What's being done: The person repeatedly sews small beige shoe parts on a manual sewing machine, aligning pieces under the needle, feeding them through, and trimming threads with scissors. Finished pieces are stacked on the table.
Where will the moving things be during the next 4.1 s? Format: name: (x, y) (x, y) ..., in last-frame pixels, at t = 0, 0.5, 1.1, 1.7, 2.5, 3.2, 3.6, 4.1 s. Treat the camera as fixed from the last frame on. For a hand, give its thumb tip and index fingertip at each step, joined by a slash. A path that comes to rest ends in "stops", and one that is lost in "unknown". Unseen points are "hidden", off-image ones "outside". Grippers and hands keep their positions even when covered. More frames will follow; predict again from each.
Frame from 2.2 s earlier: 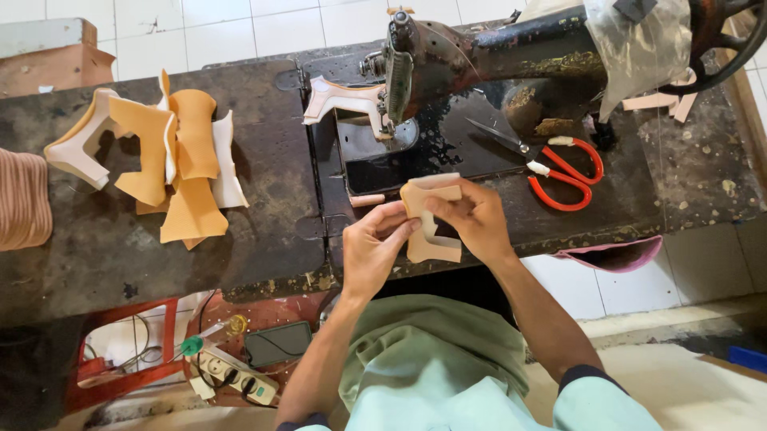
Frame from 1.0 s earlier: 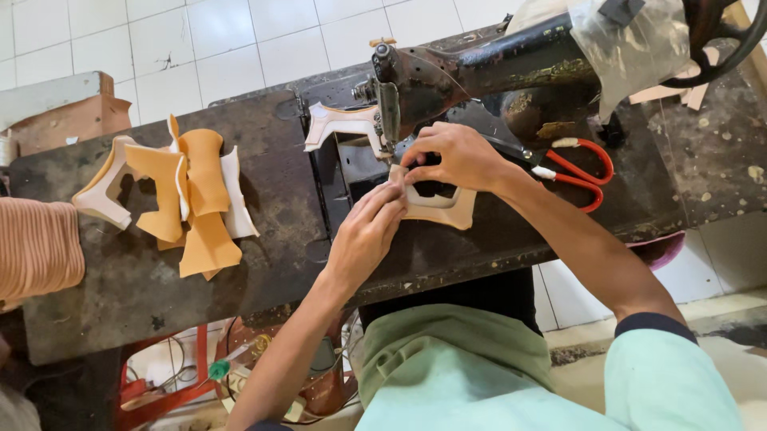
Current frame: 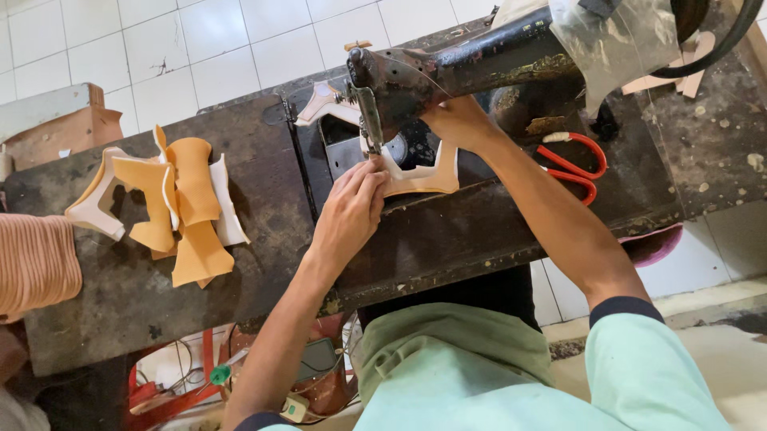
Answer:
beige U-shaped shoe piece: (417, 180) (417, 171) (405, 162) (405, 162) (405, 162) (420, 156) (421, 128) (424, 130)
beige U-shaped shoe piece: (327, 105) (327, 105) (324, 79) (322, 59) (323, 61) hidden hidden hidden
red-handled scissors: (561, 163) (561, 163) (524, 176) (450, 159) (447, 159) (525, 154) (551, 164) (551, 164)
left hand: (382, 189)/(383, 176) (375, 183)/(377, 172) (333, 115)/(329, 97) (326, 52)/(311, 38) (328, 52)/(316, 43) (402, 179)/(393, 162) (393, 188)/(396, 137) (401, 162)/(402, 131)
right hand: (402, 104)/(397, 87) (472, 159)/(480, 123) (506, 188)/(516, 146) (432, 179)/(460, 158) (433, 180)/(435, 138) (497, 180)/(512, 142) (424, 148)/(428, 111) (414, 149)/(410, 137)

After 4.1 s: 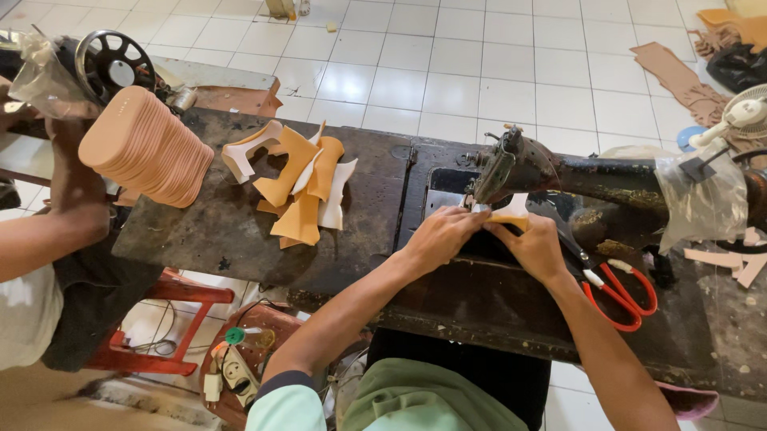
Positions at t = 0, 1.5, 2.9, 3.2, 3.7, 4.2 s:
beige U-shaped shoe piece: (508, 213) (500, 226) (484, 230) (484, 236) (479, 238) (480, 226)
left hand: (474, 231)/(487, 208) (480, 241)/(485, 230) (472, 255)/(485, 233) (465, 252)/(477, 234) (455, 240)/(465, 229) (459, 243)/(472, 227)
right hand: (490, 225)/(491, 215) (488, 232)/(495, 220) (494, 202)/(489, 201) (492, 203)/(488, 204) (500, 203)/(501, 208) (481, 255)/(480, 245)

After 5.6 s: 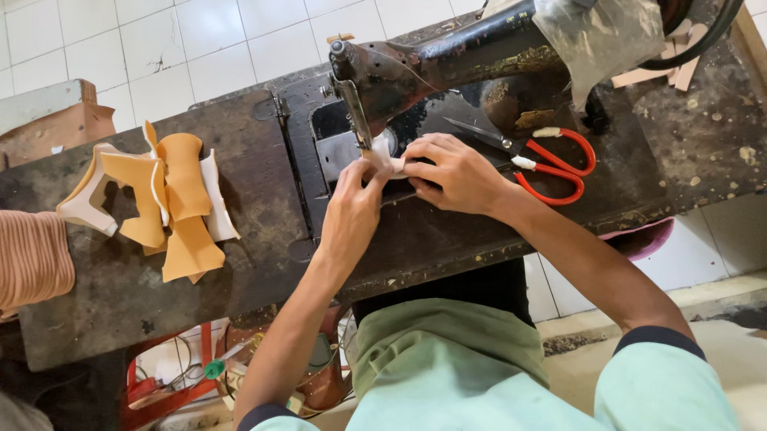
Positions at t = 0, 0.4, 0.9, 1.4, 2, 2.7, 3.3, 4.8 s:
beige U-shaped shoe piece: (386, 156) (387, 152) (392, 133) (397, 127) (395, 131) (383, 144) (376, 153) (340, 123)
left hand: (373, 191)/(386, 165) (369, 176)/(382, 158) (364, 177)/(369, 162) (375, 168)/(363, 160) (375, 170)/(368, 160) (374, 171)/(367, 156) (373, 171)/(360, 154) (358, 164)/(347, 143)
right hand: (415, 184)/(406, 169) (413, 183)/(402, 167) (409, 194)/(385, 180) (401, 190)/(389, 175) (401, 188)/(391, 176) (392, 123)/(397, 119) (378, 137)/(383, 122) (401, 117)/(391, 116)

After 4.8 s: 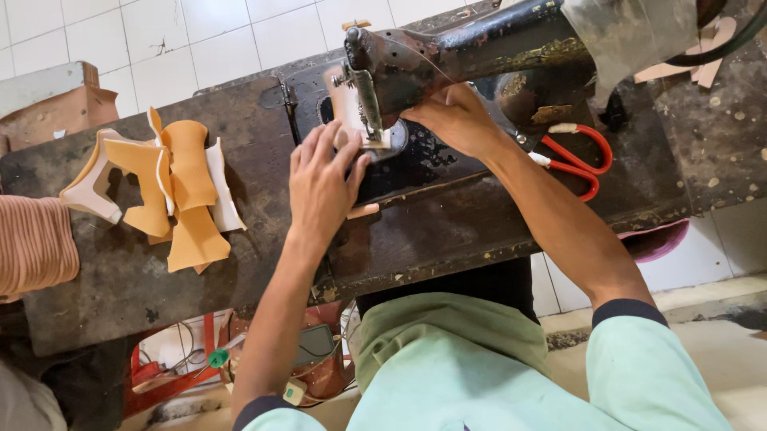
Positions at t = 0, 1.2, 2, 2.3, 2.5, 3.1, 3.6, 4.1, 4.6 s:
beige U-shaped shoe piece: (350, 114) (326, 169) (325, 170) (325, 170) (329, 167) (330, 160) (328, 161) (328, 157) (331, 167)
left hand: (366, 157)/(356, 135) (388, 161)/(381, 146) (387, 169)/(387, 151) (393, 165)/(384, 160) (398, 161)/(388, 152) (390, 152)/(386, 142) (385, 157)/(384, 142) (381, 154)/(379, 141) (393, 176)/(391, 159)
right hand: (411, 109)/(401, 108) (404, 129)/(414, 129) (399, 160)/(397, 148) (424, 111)/(432, 122) (417, 97)/(431, 98) (400, 146)/(401, 132) (398, 152)/(396, 139) (395, 148)/(391, 133) (407, 150)/(405, 142)

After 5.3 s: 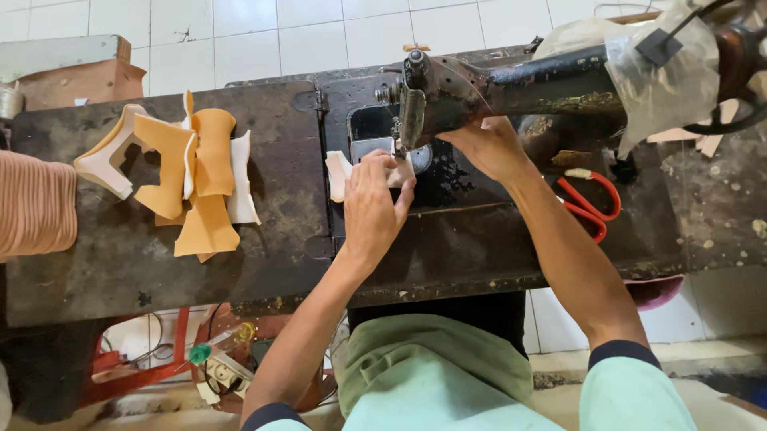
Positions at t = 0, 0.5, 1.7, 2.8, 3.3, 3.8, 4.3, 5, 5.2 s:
beige U-shaped shoe piece: (350, 176) (350, 173) (352, 140) (360, 131) (354, 131) (357, 157) (356, 153) (361, 170) (361, 170)
narrow beige strip: hidden hidden hidden hidden hidden hidden (704, 120) (390, 265) (375, 288)
small white rounded tab: hidden hidden hidden hidden hidden hidden hidden (381, 251) (358, 262)
left hand: (410, 181)/(393, 162) (413, 179)/(394, 158) (403, 168)/(392, 143) (356, 137)/(329, 115) (347, 136)/(321, 106) (345, 167)/(320, 145) (347, 163)/(317, 135) (388, 257)/(385, 244) (364, 275)/(360, 267)
right hand: (459, 122)/(444, 115) (460, 120)/(448, 101) (452, 124)/(440, 116) (449, 126)/(439, 117) (452, 111)/(445, 64) (437, 179)/(438, 145) (712, 96)/(721, 108) (403, 286)/(409, 281) (385, 291)/(387, 277)

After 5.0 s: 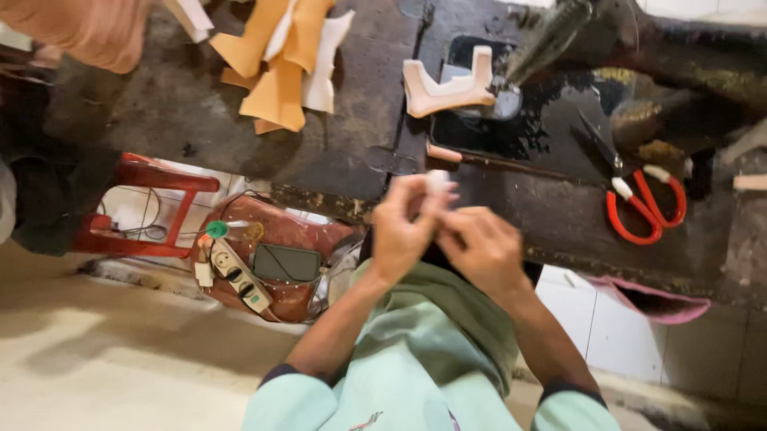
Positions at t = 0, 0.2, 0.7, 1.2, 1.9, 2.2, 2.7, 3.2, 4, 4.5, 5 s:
red-handled scissors: (630, 186) (630, 186) (630, 186) (630, 186) (630, 186) (630, 186) (630, 186) (630, 186) (515, 261) (606, 209) (617, 175)
narrow beige strip: (436, 201) (411, 220) (415, 247) (402, 269) (408, 236) (431, 256) (430, 217) (447, 241) (456, 241) (449, 241) (470, 200)
small white rounded tab: (437, 182) (408, 188) (412, 213) (394, 233) (406, 222) (517, 163) (518, 192) (525, 200) (525, 200) (525, 200) (520, 205)
left hand: (440, 191)/(438, 180) (406, 203)/(403, 196) (402, 230)/(406, 227) (401, 247)/(399, 243) (404, 233)/(412, 218) (430, 255)/(435, 248) (430, 222)/(431, 206) (426, 214)/(431, 198) (443, 223)/(448, 216) (439, 215)/(439, 190) (472, 173)/(473, 158)
right hand: (440, 226)/(450, 222) (425, 223)/(435, 209) (419, 232)/(422, 216) (399, 249)/(405, 239) (415, 243)/(421, 229) (524, 160)/(518, 164) (527, 195)/(535, 177) (594, 194)/(603, 188) (487, 281)/(518, 243) (574, 206)/(610, 183) (510, 208)/(526, 200)

